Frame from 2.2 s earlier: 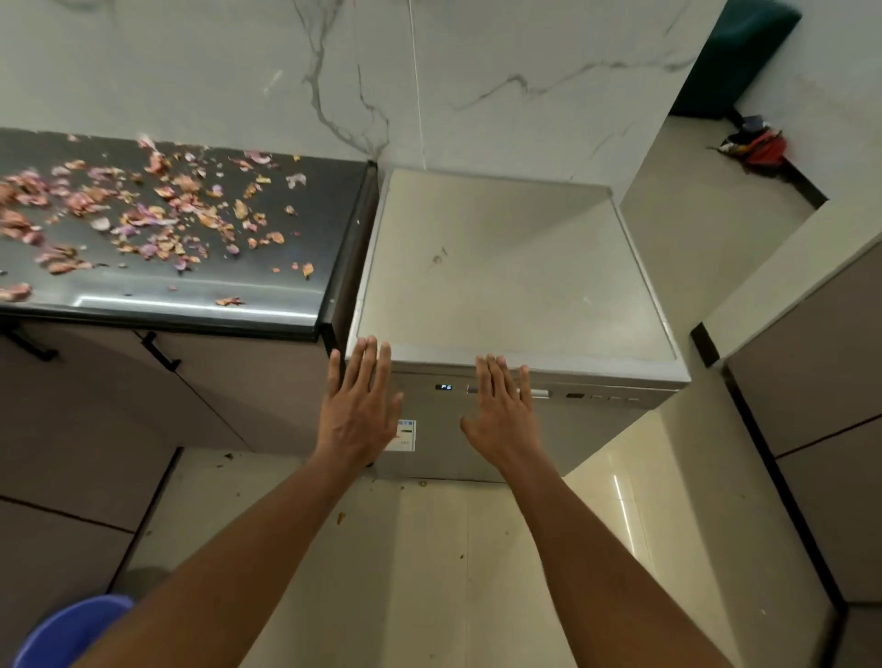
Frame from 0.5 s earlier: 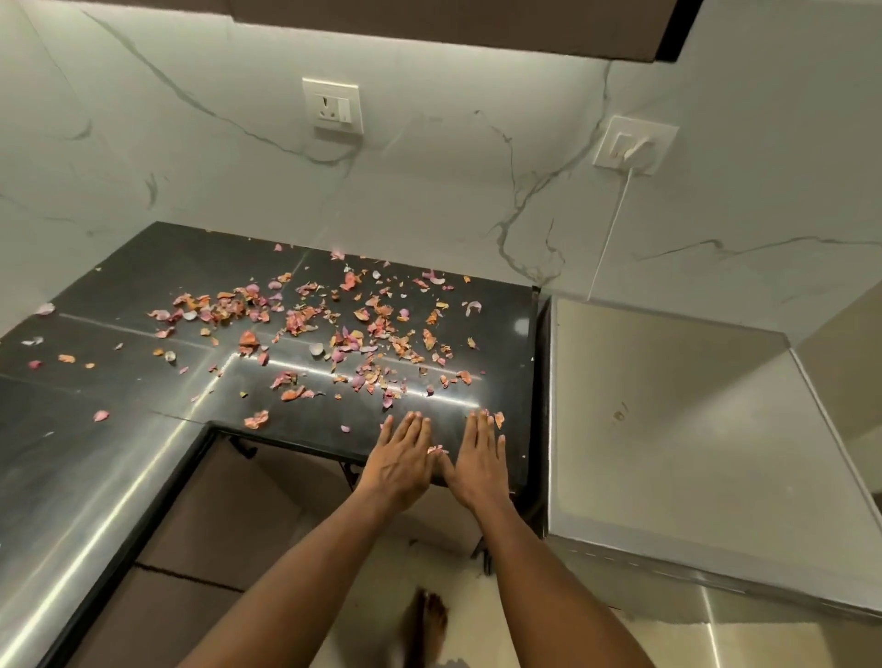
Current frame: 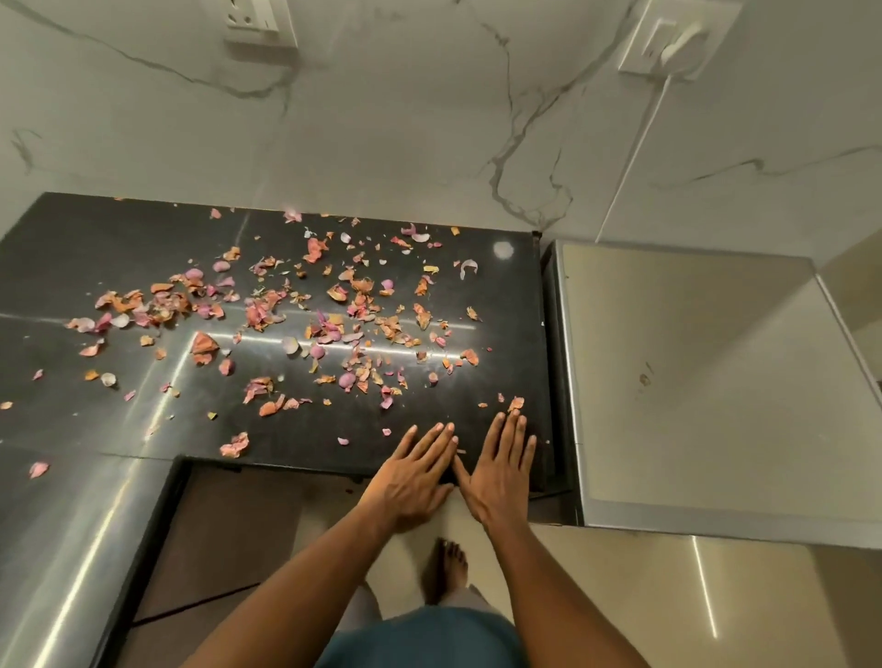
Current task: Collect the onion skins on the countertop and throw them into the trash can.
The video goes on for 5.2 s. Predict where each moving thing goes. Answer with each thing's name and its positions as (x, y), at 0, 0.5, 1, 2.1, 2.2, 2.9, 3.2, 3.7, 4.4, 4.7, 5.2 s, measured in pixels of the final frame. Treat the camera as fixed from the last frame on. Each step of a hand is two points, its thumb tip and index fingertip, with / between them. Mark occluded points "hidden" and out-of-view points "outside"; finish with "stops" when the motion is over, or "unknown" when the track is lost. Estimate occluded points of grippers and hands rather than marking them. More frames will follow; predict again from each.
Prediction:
pink and orange onion skins: (303, 317) (289, 315) (328, 320) (323, 323) (326, 325) (326, 324) (328, 324) (329, 335) (326, 331) (330, 338) (332, 339)
left hand: (454, 482)/(453, 437) (313, 433)/(329, 389) (427, 457)/(435, 415) (433, 436)/(441, 401) (442, 414)/(440, 378) (444, 371)/(426, 339) (435, 377)/(433, 354) (430, 365)/(421, 341) stops
right hand: (455, 450)/(504, 419) (341, 378)/(379, 353) (462, 408)/(493, 392) (453, 336)/(479, 322) (472, 342)/(512, 333) (454, 304)/(490, 294) (387, 301)/(405, 282) (422, 268)/(445, 249) (383, 276)/(396, 259) (432, 227)/(444, 218) (397, 222)/(398, 215)

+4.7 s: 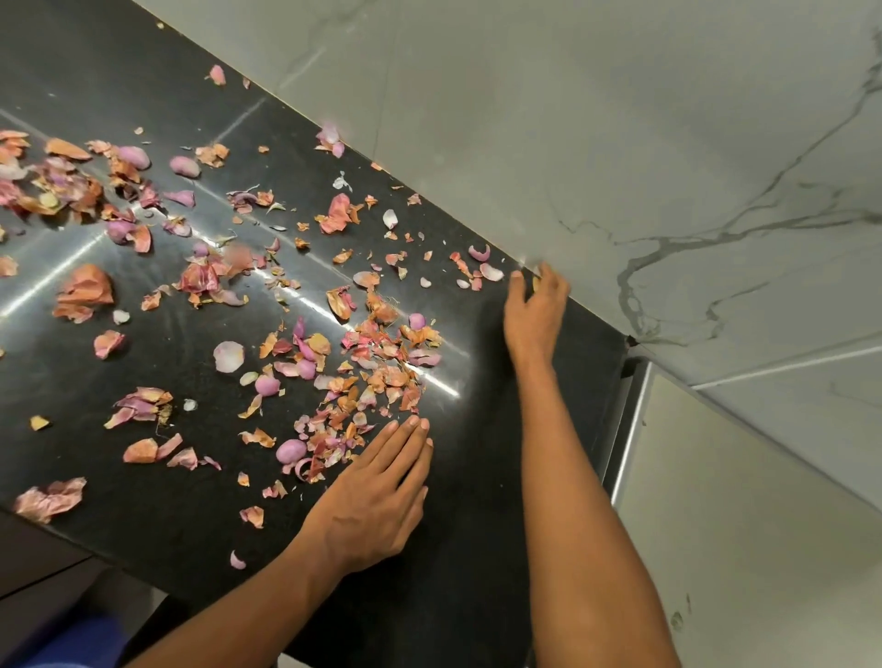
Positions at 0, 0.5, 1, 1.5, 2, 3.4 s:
pink and orange onion skins: (303, 331) (301, 332) (293, 337) (286, 334) (287, 341) (194, 289)
left hand: (423, 491)/(423, 440) (425, 491)/(423, 439) (426, 490)/(423, 439) (425, 491)/(425, 440) (425, 490)/(424, 438) (60, 464)/outside
right hand: (518, 277)/(536, 268) (476, 245)/(480, 231) (466, 255)/(446, 243) (400, 282)/(395, 257) (363, 292)/(355, 264) (293, 369)/(294, 313)

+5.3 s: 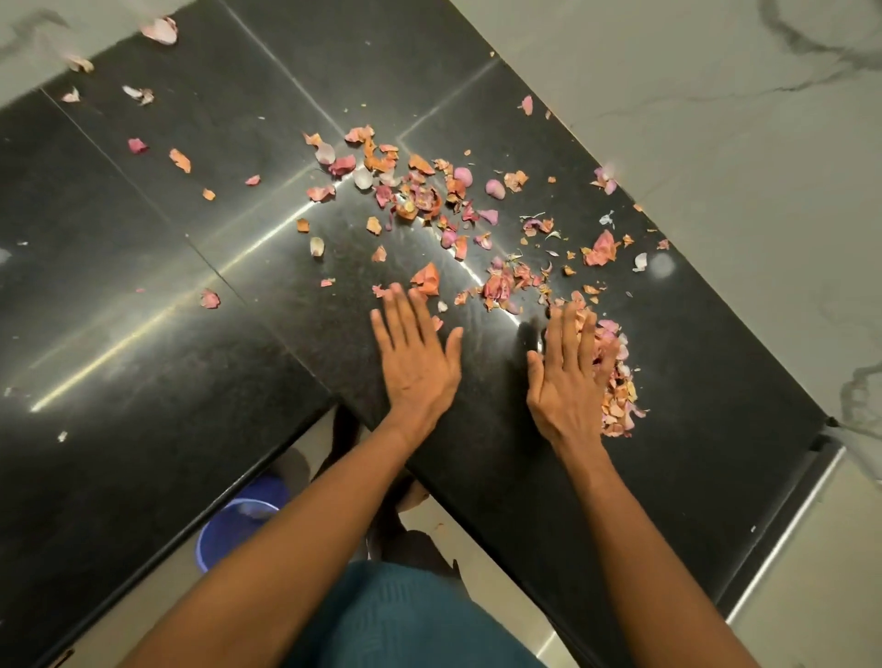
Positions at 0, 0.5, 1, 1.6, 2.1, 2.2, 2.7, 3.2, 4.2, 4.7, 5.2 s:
pink and orange onion skins: (517, 282) (547, 302) (521, 283) (531, 282) (533, 281) (534, 276) (529, 276) (520, 263) (502, 250) (516, 244) (490, 223)
left hand: (455, 327)/(405, 295) (538, 305)/(506, 245) (245, 259)/(206, 223) (396, 261)/(362, 223) (336, 243)/(300, 209) (329, 251)/(281, 223) (475, 269)/(462, 223) (238, 190)/(211, 158) (325, 190)/(331, 173) (117, 117)/(61, 83) (260, 130)/(243, 85)

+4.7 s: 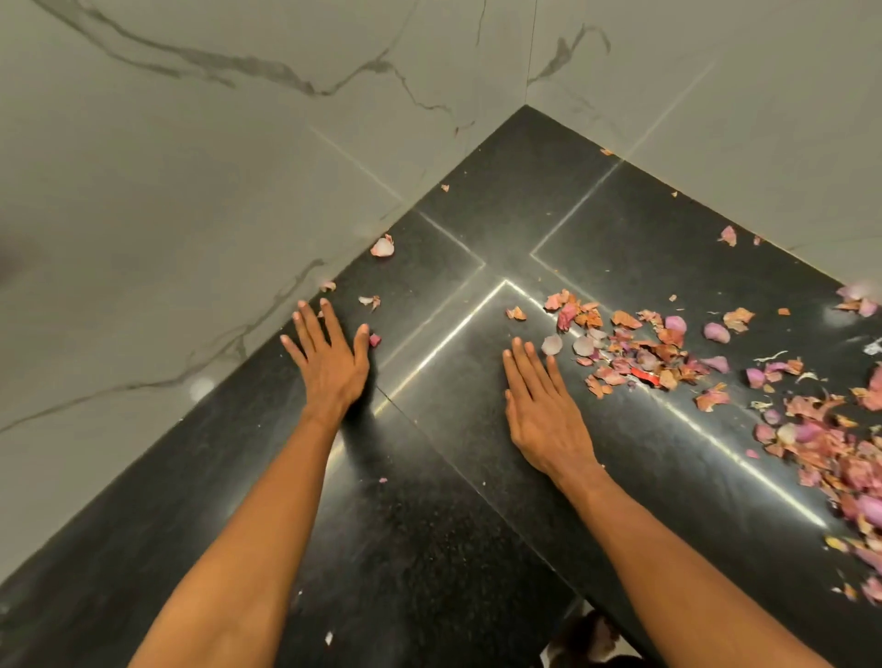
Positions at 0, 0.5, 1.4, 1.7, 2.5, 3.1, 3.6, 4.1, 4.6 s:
pink and orange onion skins: (779, 406) (773, 407) (781, 419) (788, 415) (802, 425) (813, 428) (814, 437) (832, 442) (849, 451)
left hand: (360, 328)/(319, 307) (483, 326)/(465, 288) (411, 261)/(381, 230) (408, 241)/(406, 228) (471, 261)/(465, 246) (531, 252)/(534, 235) (587, 332)/(561, 295) (559, 297)/(528, 276) (693, 297)/(676, 267)
right hand: (514, 393)/(516, 353) (512, 392)/(519, 352) (512, 393)/(516, 355) (512, 393)/(516, 355) (516, 402)/(512, 366) (521, 402)/(510, 378) (597, 448)/(592, 405) (610, 458)/(609, 413) (607, 463)/(608, 415)

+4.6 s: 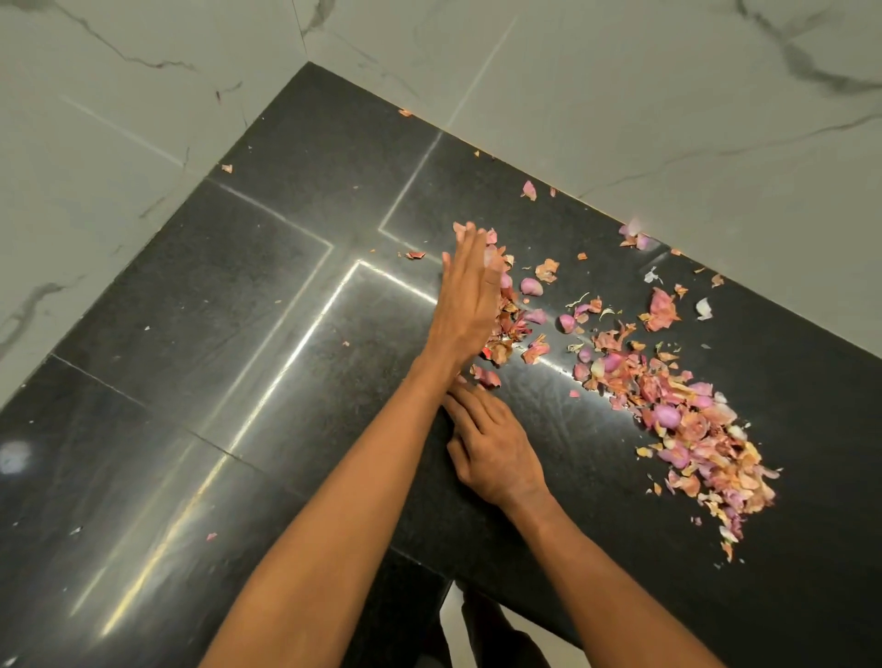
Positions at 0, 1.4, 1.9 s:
pink and orange onion skins: (634, 379) (595, 343) (558, 332)
left hand: (493, 260)/(479, 231) (316, 291)/(299, 266) (309, 265)/(292, 243)
right hand: (455, 439)/(449, 391) (351, 287)/(362, 247) (366, 305)/(381, 263)

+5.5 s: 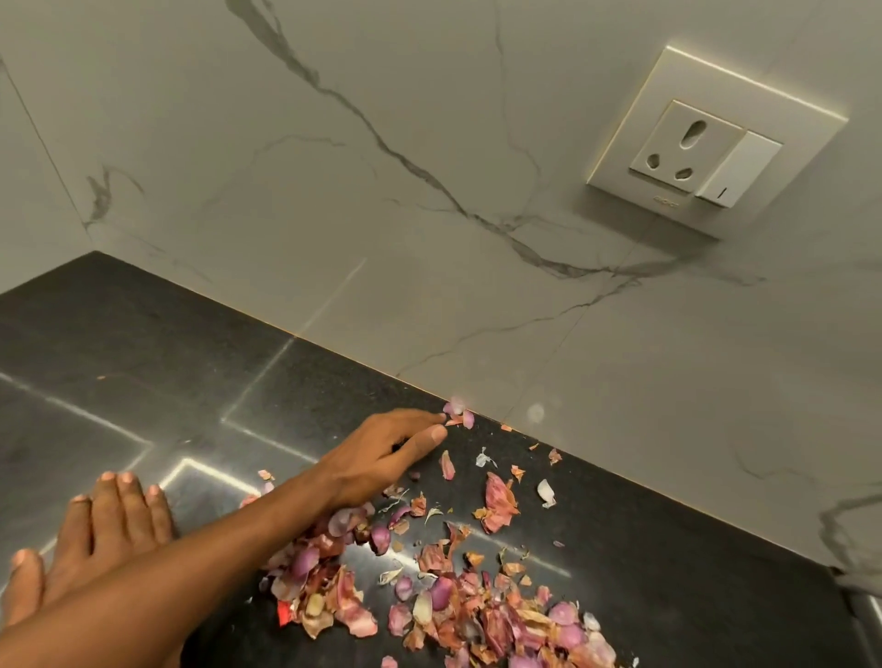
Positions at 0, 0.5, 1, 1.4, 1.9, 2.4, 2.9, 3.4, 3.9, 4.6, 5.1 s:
pink and orange onion skins: (441, 585) (448, 577) (461, 584) (422, 575) (456, 600) (513, 651) (504, 648) (482, 642) (472, 657) outside outside
left hand: (438, 428)/(452, 426) (476, 428)/(476, 453) (321, 339)/(344, 390) (331, 424)/(341, 408) (357, 446)/(379, 431) (485, 494)/(483, 472) (512, 457)/(493, 436) (420, 460)/(427, 472) (380, 603)/(368, 536) (397, 556)/(378, 507) (406, 631)/(419, 590)

